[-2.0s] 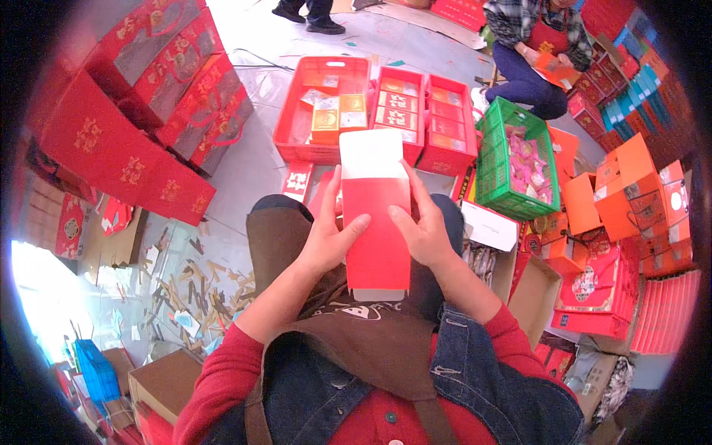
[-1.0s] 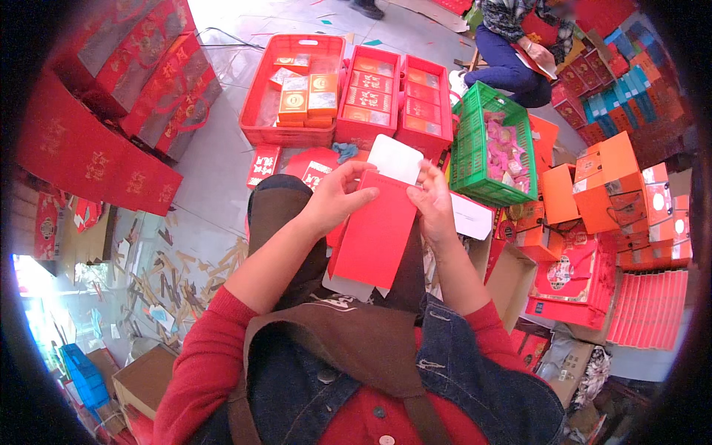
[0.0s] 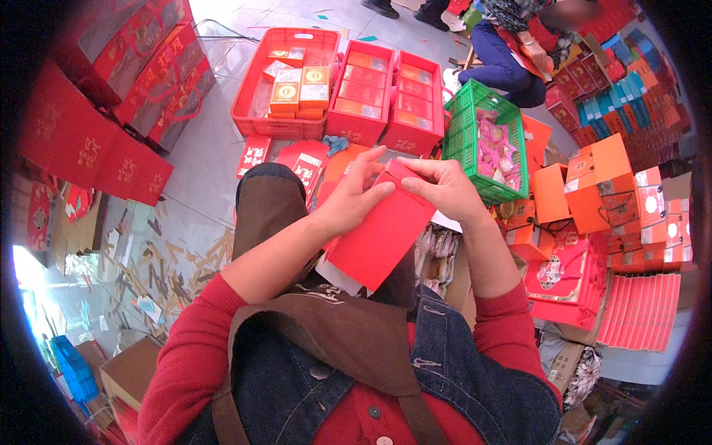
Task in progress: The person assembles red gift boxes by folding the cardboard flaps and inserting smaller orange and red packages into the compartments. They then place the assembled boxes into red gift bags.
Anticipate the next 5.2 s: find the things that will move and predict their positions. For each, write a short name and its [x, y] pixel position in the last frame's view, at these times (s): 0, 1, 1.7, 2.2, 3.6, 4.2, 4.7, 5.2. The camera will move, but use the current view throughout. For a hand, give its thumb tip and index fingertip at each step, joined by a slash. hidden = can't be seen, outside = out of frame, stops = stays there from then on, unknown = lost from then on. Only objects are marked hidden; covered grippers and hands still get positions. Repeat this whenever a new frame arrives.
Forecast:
small red carton with Chinese lettering: [380, 230] [377, 233] [381, 226] [380, 223] [377, 227] [289, 184] [238, 197] [292, 188]
mooncake in clear wrapper: hidden hidden hidden hidden hidden hidden [403, 267] [467, 237]
left hand: [389, 182]/[388, 155] [392, 193]/[385, 156] [382, 177]/[387, 155] [379, 171]/[386, 151] [376, 178]/[383, 158] [271, 123]/[280, 122] [228, 146]/[234, 149] [257, 134]/[257, 138]
right hand: [404, 181]/[396, 163] [406, 184]/[398, 165] [437, 176]/[429, 154] [445, 188]/[439, 172] [431, 200]/[429, 193] [470, 225]/[463, 225] [404, 267]/[410, 267] [465, 248]/[470, 238]

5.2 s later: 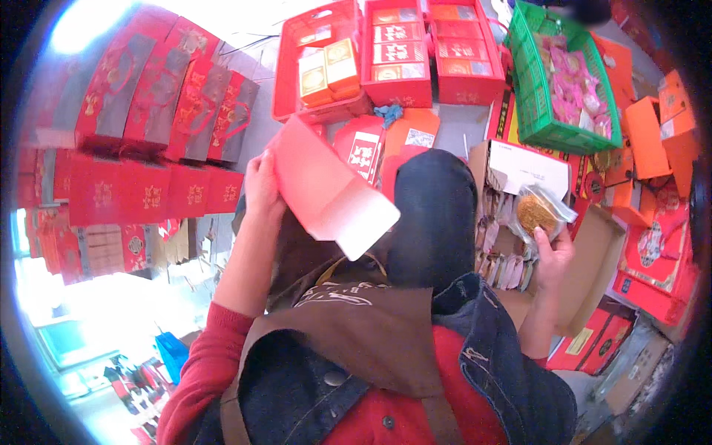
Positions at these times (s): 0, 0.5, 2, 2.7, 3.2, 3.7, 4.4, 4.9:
small red carton with Chinese lettering: [324, 187] [336, 161] [422, 259] [432, 258] [432, 270] [438, 267] stops
mooncake in clear wrapper: [538, 214] [356, 196] hidden hidden hidden hidden hidden hidden
left hand: [269, 148]/[274, 150] [281, 162]/[296, 150] [397, 227]/[409, 190] [404, 189]/[418, 179] [425, 218]/[440, 195] [434, 236]/[434, 191] [431, 230]/[428, 212] [433, 223]/[432, 212]
right hand: [535, 230]/[543, 215] [375, 212]/[359, 183] [453, 235]/[464, 194] [470, 212]/[468, 177] [449, 229]/[438, 203] [450, 226]/[443, 196] [466, 238]/[467, 225] [482, 237]/[478, 224]

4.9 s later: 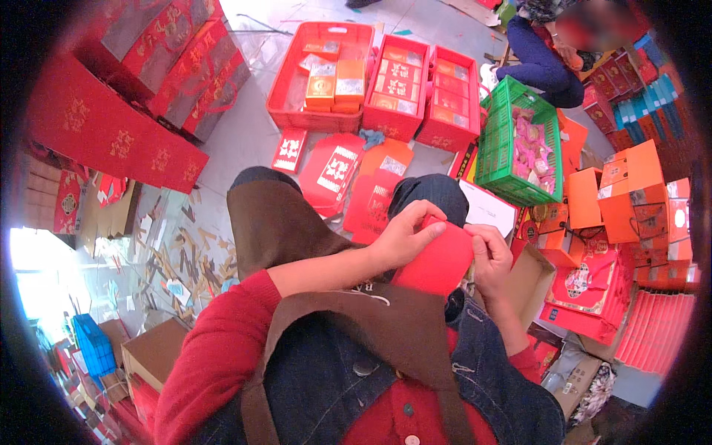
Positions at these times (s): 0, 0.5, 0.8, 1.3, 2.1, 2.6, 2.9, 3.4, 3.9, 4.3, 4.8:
small red carton with Chinese lettering: [435, 258] [455, 202] [408, 152] [400, 89] [475, 51] [403, 133] [361, 170] [352, 211] [333, 206] stops
large red gift box with handles: [397, 86] [397, 86] [397, 86] [397, 86] [399, 83] [354, 189] [349, 202] [339, 197] stops
left hand: [438, 225]/[437, 218] [398, 173]/[407, 168] [373, 189]/[372, 167] [378, 131]/[368, 132] [397, 117]/[396, 118] [297, 214]/[301, 209] [291, 199]/[277, 193] [338, 217]/[330, 187] [331, 215]/[336, 215] [331, 210]/[332, 217] [341, 229]/[335, 217]
right hand: [475, 239]/[473, 229] [436, 218]/[443, 183] [399, 195]/[397, 176] [408, 99]/[410, 90] [484, 66]/[486, 59] [420, 149]/[415, 134] [374, 179]/[371, 163] [365, 210]/[348, 200] [344, 204]/[343, 194] [339, 199]/[341, 186] [349, 219]/[347, 213]

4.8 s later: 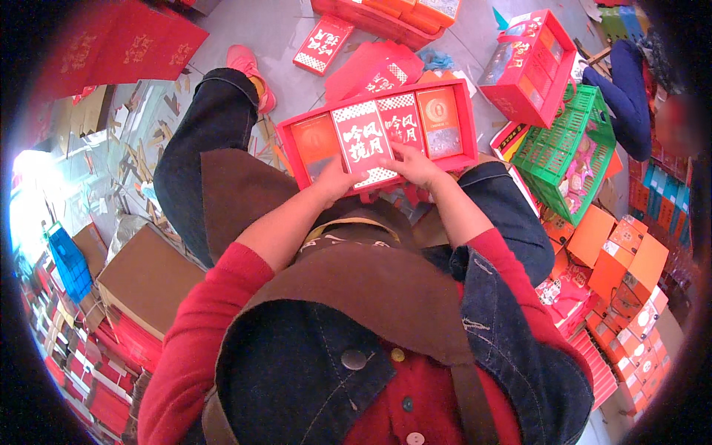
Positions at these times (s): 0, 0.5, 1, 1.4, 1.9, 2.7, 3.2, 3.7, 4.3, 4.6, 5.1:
small red carton with Chinese lettering: [323, 44] [323, 44] [323, 44] [290, 32] [432, 121] [406, 136] stops
small orange and silver box: [439, 9] [439, 9] [439, 9] [439, 9] [439, 9] [439, 9] outside [456, 116] [444, 119] [448, 127] [448, 127]
small orange and silver box: outside outside outside outside outside outside outside outside outside outside [346, 52]
left hand: [368, 175]/[362, 154] [367, 173]/[350, 150] [400, 172]/[406, 151] [375, 156]/[378, 135] [346, 77]/[344, 67] [381, 102]/[367, 83] [371, 9]/[360, 3] [388, 24]/[378, 13] [355, 15]/[350, 5] outside outside
right hand: [379, 163]/[377, 149] [372, 157]/[388, 142] [343, 48]/[316, 30] [321, 48]/[306, 6] [408, 139]/[464, 110] [441, 29]/[473, 30] [435, 6]/[474, 3] [447, 149]/[480, 109] [436, 136]/[460, 115] outside [345, 76]/[376, 38]

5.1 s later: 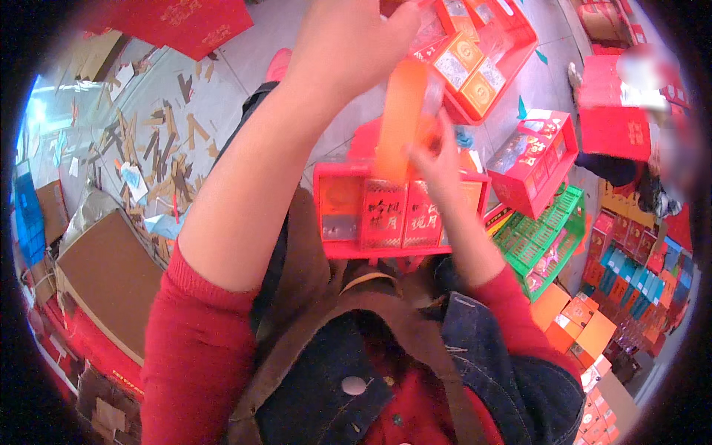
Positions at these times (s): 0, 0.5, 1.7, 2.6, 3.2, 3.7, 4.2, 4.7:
small red carton with Chinese lettering: [384, 214] [384, 214] [384, 214] [384, 214] [384, 214] [386, 209] [382, 178] [223, 66]
large red gift box with handles: [400, 211] [400, 211] [400, 211] [400, 211] [400, 211] [401, 205] [399, 175] [261, 54]
small red carton with Chinese lettering: [422, 216] [422, 216] [422, 216] [422, 216] [422, 216] [428, 209] [432, 183] [279, 44]
small orange and silver box: [467, 206] [467, 206] [467, 206] [467, 206] [467, 206] [463, 208] [473, 188] [341, 29]
small orange and silver box: [407, 120] [355, 215] [342, 208] [343, 204] [341, 206] [335, 204] [326, 171] [175, 92]
left hand: [411, 13]/[399, 15] [400, 15]/[392, 12] [347, 178]/[338, 168] [331, 177]/[315, 151] [326, 195]/[318, 158] [322, 206]/[316, 188] [309, 178]/[315, 163] [163, 111]/[169, 101]
right hand: [403, 148]/[436, 114] [340, 242]/[386, 205] [325, 256]/[366, 217] [329, 255]/[366, 220] [329, 251]/[354, 216] [468, 211]/[481, 207] [483, 206]/[478, 199] [372, 47]/[378, 44]

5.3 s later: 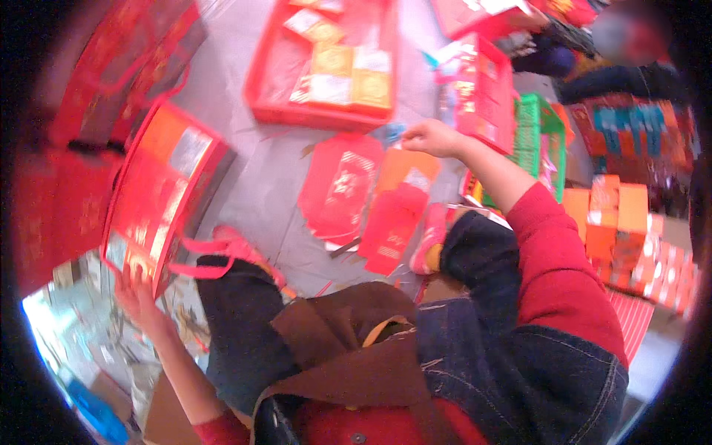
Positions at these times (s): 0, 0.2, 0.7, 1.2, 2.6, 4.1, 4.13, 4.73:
small red carton with Chinese lettering: [139, 211] [140, 227] stops
large red gift box with handles: [478, 95] [473, 91] [472, 122] [392, 196] [373, 215] stops
small orange and silver box: [332, 75] [332, 75] [332, 75] [332, 75] [325, 221] [323, 242] [324, 244] [327, 235]
left hand: [136, 277]/[117, 268] [148, 275]/[127, 242] [314, 276]/[319, 247] [298, 123]/[304, 109] [423, 279]/[417, 272] [291, 213]/[300, 210] [291, 214]/[299, 210] [288, 201]/[285, 199]
right hand: [407, 143]/[403, 130] [480, 144]/[486, 131] [478, 145]/[480, 136] [311, 209]/[319, 201] [330, 210]/[311, 177] [321, 200]/[320, 208] [322, 200]/[320, 208] [329, 192]/[331, 196]

